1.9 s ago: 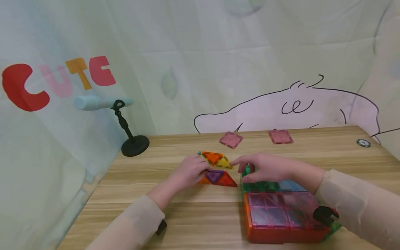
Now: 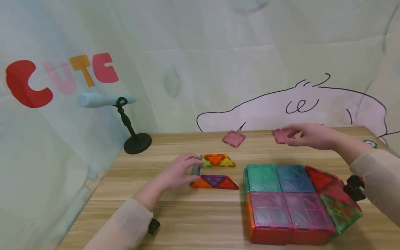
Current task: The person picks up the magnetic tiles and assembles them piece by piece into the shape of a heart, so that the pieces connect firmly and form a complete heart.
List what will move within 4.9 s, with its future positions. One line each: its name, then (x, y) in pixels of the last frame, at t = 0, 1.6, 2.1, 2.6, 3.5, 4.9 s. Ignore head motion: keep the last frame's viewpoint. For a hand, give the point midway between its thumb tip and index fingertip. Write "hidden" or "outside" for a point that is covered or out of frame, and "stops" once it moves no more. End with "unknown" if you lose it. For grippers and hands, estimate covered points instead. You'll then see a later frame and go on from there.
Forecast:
pink square magnetic tile: (283, 136) (285, 136) (305, 149) (327, 162) (324, 144) (213, 165)
right hand: (274, 138) (291, 151) unknown

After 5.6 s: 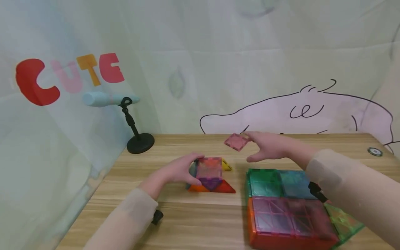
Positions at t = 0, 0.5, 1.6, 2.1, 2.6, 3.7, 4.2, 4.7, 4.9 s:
orange, purple and red triangle tile section: (211, 185) (182, 188) (177, 188) stops
green, orange and yellow triangle tile section: (216, 164) (192, 167) (202, 171) stops
pink square magnetic tile: (209, 168) (182, 171) (187, 176) stops
pink square magnetic tile: (236, 142) (236, 142) (236, 142) (238, 142) (236, 145) (240, 146) (245, 143) (229, 156) (228, 157)
left hand: (196, 168) (167, 171) (233, 139) (235, 147) (234, 151) (233, 148) (236, 144) (220, 153) (215, 152)
right hand: (235, 145) (256, 141) (273, 138) (277, 139) (280, 139) (279, 137) (251, 139) (225, 157) (225, 161)

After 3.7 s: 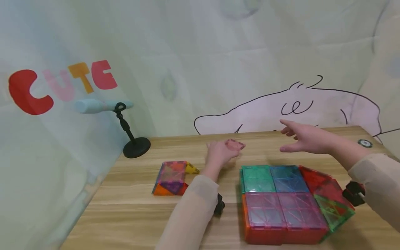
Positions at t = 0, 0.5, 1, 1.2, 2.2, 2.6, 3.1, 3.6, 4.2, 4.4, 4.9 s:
orange, purple and red triangle tile section: (173, 189) (173, 189) (173, 189) (173, 189) (173, 189) (173, 189) (173, 190) (183, 200) (192, 206) (200, 210) (204, 214)
green, orange and yellow triangle tile section: (184, 167) (184, 167) (184, 167) (184, 167) (184, 167) hidden hidden hidden (190, 183) (194, 185) (197, 186)
pink square magnetic tile: (173, 172) (173, 172) (173, 172) (173, 172) hidden hidden hidden hidden (187, 192) (194, 196) (199, 198)
pink square magnetic tile: (234, 145) (237, 142) (221, 155) (220, 156) (208, 165) (197, 175) (192, 177) (203, 184) (211, 192) (219, 193) hidden
left hand: (227, 147) (228, 143) (212, 153) (207, 152) (193, 164) (185, 171) (184, 171) (189, 180) (181, 189) (189, 191) (190, 194)
right hand: (269, 134) (242, 138) (218, 156) (217, 160) (210, 164) (221, 157) (224, 159) (225, 168) (210, 184) (207, 188) (206, 192)

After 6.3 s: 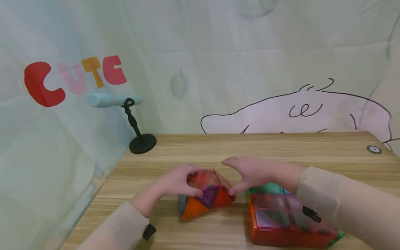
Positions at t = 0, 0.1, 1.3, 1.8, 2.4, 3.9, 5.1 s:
orange, purple and red triangle tile section: (208, 199) (204, 191) (192, 170) (192, 170) (192, 171) (191, 171) (197, 186)
green, orange and yellow triangle tile section: hidden hidden (196, 186) (197, 186) (197, 186) (196, 187) (206, 200)
pink square magnetic tile: (202, 180) (198, 173) hidden hidden hidden hidden hidden
large multicolored magnetic tile assembly: (288, 205) (288, 205) (288, 205) (288, 205) (294, 198) (273, 180) (269, 176)
left hand: (197, 180) (194, 173) (180, 159) (183, 161) (185, 162) (183, 163) (185, 175)
right hand: (218, 176) (222, 172) (261, 170) (281, 173) (293, 175) (262, 155) (279, 160)

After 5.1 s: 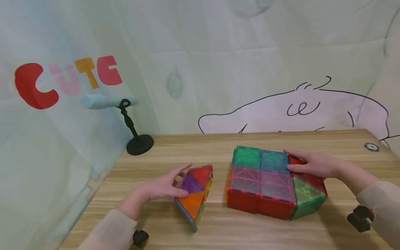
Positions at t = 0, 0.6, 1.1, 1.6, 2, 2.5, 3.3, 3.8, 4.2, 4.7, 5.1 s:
orange, purple and red triangle tile section: (195, 187) (198, 196) (212, 210) (221, 219) (228, 218) (247, 212) (246, 207) (245, 207) (248, 204) (261, 196) (274, 194)
pink square magnetic tile: hidden hidden hidden (208, 228) (217, 235) (241, 235) (249, 231) (249, 231) (258, 226) (273, 211) hidden
pink square magnetic tile: hidden hidden hidden hidden hidden (222, 212) (220, 217) (221, 217) (226, 221) (247, 221) (270, 226)
large multicolored magnetic tile assembly: (266, 178) (266, 179) (262, 178) (262, 178) (262, 178) (262, 177) (243, 170) (242, 170) (233, 169) (227, 172) (233, 179)
left hand: (183, 176) (186, 179) (196, 194) (200, 197) (206, 198) (220, 198) (207, 161) (207, 152) (196, 159) (190, 168) (195, 178)
right hand: (277, 159) (277, 159) (275, 161) (275, 160) (275, 161) (275, 160) (263, 150) (275, 166) (266, 158) (256, 149) (271, 178)

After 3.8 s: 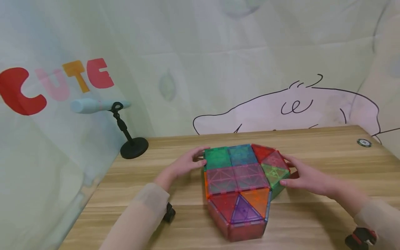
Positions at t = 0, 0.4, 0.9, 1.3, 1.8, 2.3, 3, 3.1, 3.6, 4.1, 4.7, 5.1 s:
orange, purple and red triangle tile section: (242, 208) (244, 204) (258, 196) (270, 194) (275, 189) (275, 179) (269, 172) (266, 168) (263, 162) (259, 158) (255, 154) (256, 154)
pink square magnetic tile: (246, 232) (254, 227) (270, 211) hidden hidden hidden hidden hidden hidden hidden hidden hidden
pink square magnetic tile: (217, 219) (223, 223) (244, 222) (267, 226) (277, 222) (279, 211) (276, 202) (276, 197) hidden hidden hidden hidden
large multicolored magnetic tile assembly: (238, 170) (229, 170) (222, 172) (229, 180) stops
left hand: (202, 153) (191, 161) (185, 170) (190, 181) (196, 186) (194, 153) (199, 156) (196, 160) (192, 156) (190, 163) (188, 169) (188, 168)
right hand: (271, 165) (261, 158) (251, 149) (266, 177) (271, 185) (273, 180) (266, 173) (264, 170) (267, 171) (264, 171) (260, 167) (260, 168)

